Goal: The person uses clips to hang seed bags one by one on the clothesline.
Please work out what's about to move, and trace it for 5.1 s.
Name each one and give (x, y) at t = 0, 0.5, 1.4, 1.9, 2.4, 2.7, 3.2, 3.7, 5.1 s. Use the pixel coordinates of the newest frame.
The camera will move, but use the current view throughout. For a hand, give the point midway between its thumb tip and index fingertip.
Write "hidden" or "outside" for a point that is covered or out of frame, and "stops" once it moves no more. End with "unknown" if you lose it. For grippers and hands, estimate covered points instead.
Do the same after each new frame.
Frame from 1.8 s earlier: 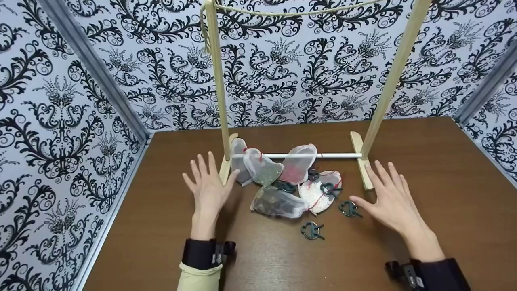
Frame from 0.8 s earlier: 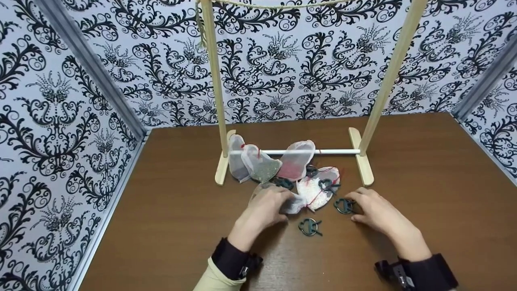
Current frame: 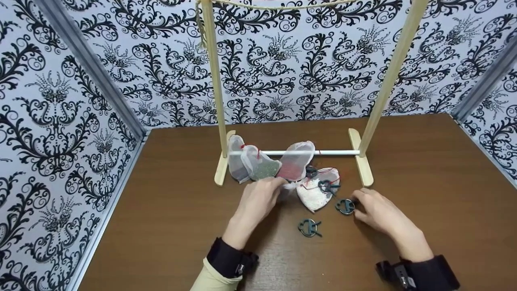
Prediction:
mesh bag of large brown seeds: (284, 191) (271, 183) (275, 165) (262, 120) (249, 73) (247, 61) (249, 54) (250, 59) (256, 65)
green ring clip: (346, 207) (344, 203) (313, 156) (300, 97) (278, 39) (277, 11) (272, 18) (269, 32) (268, 34)
left hand: (284, 188) (269, 176) (272, 152) (256, 106) (245, 56) (240, 41) (244, 29) (249, 34) (254, 46)
right hand: (356, 208) (355, 201) (326, 156) (311, 100) (292, 42) (290, 13) (280, 15) (276, 29) (271, 32)

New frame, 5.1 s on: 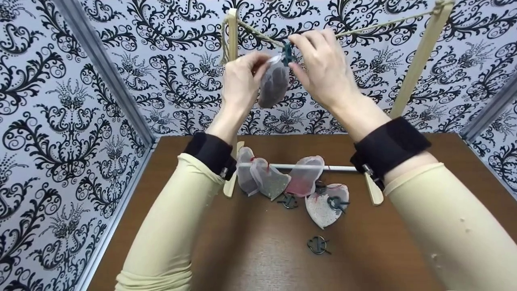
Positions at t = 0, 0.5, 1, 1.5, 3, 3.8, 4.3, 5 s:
mesh bag of large brown seeds: (274, 82) (291, 88) stops
mesh bag of white seeds: (326, 206) (326, 206) (326, 206) (327, 211) (310, 203) (308, 188) stops
left hand: (273, 64) (275, 85) (293, 161) (321, 212) (307, 215) (299, 188) stops
right hand: (292, 52) (312, 91) (324, 171) (338, 209) (344, 215) (343, 214) (345, 208) (350, 211)

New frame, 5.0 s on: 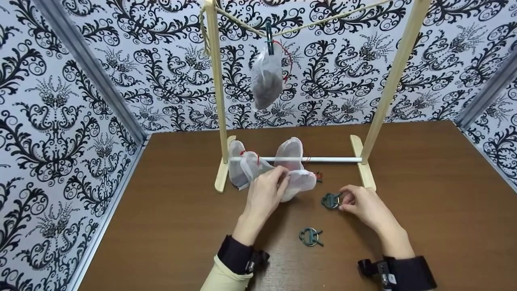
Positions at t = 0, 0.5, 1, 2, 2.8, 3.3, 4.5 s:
mesh bag of white seeds: (297, 183) (297, 183) (297, 182) (302, 93) (303, 66) (302, 68) (305, 75)
green ring clip: (331, 201) (334, 202) (330, 193) (338, 54) (320, 31) (319, 32) (312, 37)
left hand: (290, 177) (289, 178) (292, 176) (292, 80) (293, 43) (297, 40) (290, 142)
right hand: (341, 202) (346, 201) (344, 192) (349, 55) (330, 22) (325, 27) (323, 161)

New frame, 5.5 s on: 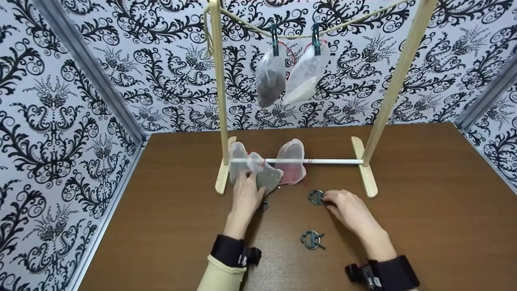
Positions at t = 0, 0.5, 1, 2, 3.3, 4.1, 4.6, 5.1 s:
mesh bag of green seeds: (267, 175) (274, 182) (276, 183) (279, 180) (279, 176) (243, 112) (243, 105) (238, 73)
green ring clip: (317, 197) (318, 201) (318, 204) (321, 206) (324, 175) (296, 81) (286, 43) (277, 24)
left hand: (262, 182) (267, 180) (273, 181) (277, 174) (279, 161) (238, 93) (237, 84) (225, 49)
right hand: (327, 206) (325, 203) (327, 206) (332, 208) (334, 180) (313, 81) (303, 42) (291, 19)

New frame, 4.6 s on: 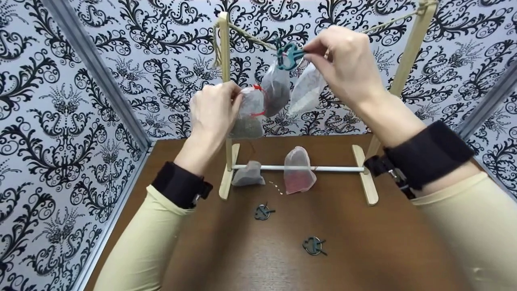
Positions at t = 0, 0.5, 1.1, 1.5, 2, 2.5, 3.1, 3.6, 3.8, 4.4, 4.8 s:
mesh bag of green seeds: (248, 113) (244, 83) (257, 76) (256, 80) (256, 76) (259, 90) stops
mesh bag of dark gray seeds: (249, 175) (249, 175) (249, 175) (249, 175) (249, 175) (249, 175) (249, 175) (249, 175) (250, 193) (255, 194) (257, 193)
green ring clip: (290, 56) (281, 38) (271, 43) (267, 50) (269, 48) (269, 55) stops
green ring clip: (313, 246) (313, 246) (313, 246) (313, 246) (313, 246) (313, 246) (313, 246) (313, 246) (313, 246) (313, 243) (310, 234)
left hand: (243, 93) (233, 61) (251, 50) (252, 54) (251, 50) (257, 69) (274, 126) (265, 212) (265, 222) (279, 213) (280, 209)
right hand: (307, 55) (295, 34) (277, 35) (272, 48) (273, 44) (271, 54) (299, 117) (308, 224) (313, 246) (319, 231) (320, 234)

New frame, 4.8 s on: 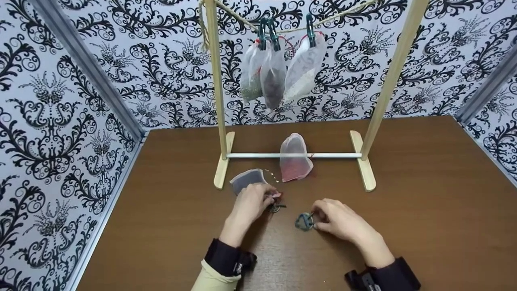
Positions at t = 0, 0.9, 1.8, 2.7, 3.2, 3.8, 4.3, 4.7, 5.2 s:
mesh bag of dark gray seeds: (249, 182) (247, 179) (260, 179) (267, 169) (326, 140) (345, 36) (344, 45) (339, 47) (349, 52)
green ring clip: (305, 221) (313, 211) (317, 204) (330, 168) (366, 74) outside (365, 11) (356, 19) (355, 13)
left hand: (276, 197) (266, 189) (260, 181) (265, 159) (314, 126) (330, 41) (338, 21) (335, 34) (348, 56)
right hand: (316, 222) (324, 212) (328, 204) (343, 166) (379, 73) outside outside (364, 16) (363, 37)

